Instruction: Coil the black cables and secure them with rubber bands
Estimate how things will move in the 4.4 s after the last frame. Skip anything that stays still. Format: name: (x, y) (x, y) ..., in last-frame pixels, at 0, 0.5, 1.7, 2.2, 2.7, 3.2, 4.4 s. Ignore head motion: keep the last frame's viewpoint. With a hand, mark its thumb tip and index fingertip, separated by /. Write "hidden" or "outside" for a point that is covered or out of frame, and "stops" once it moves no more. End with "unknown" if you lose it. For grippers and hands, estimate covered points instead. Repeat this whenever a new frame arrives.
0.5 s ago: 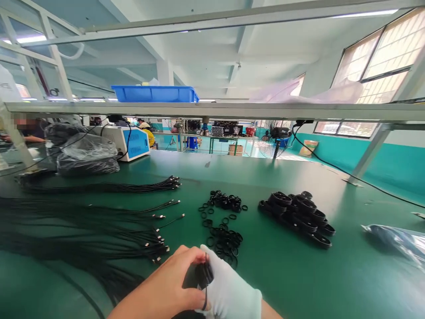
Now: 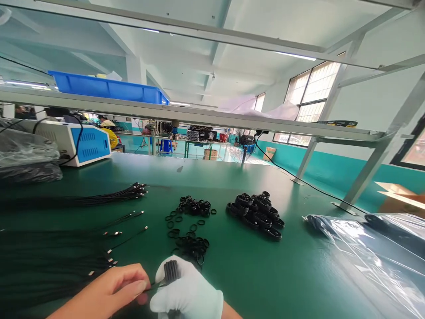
coiled black cable: (172, 271) (176, 289) (156, 302) (156, 295) (150, 296) (153, 294) (149, 300)
right hand: outside/(152, 284) outside/(158, 295) (165, 268)/outside (164, 263)/(143, 295) (144, 304)/(140, 288) outside/(142, 303) outside/(138, 295)

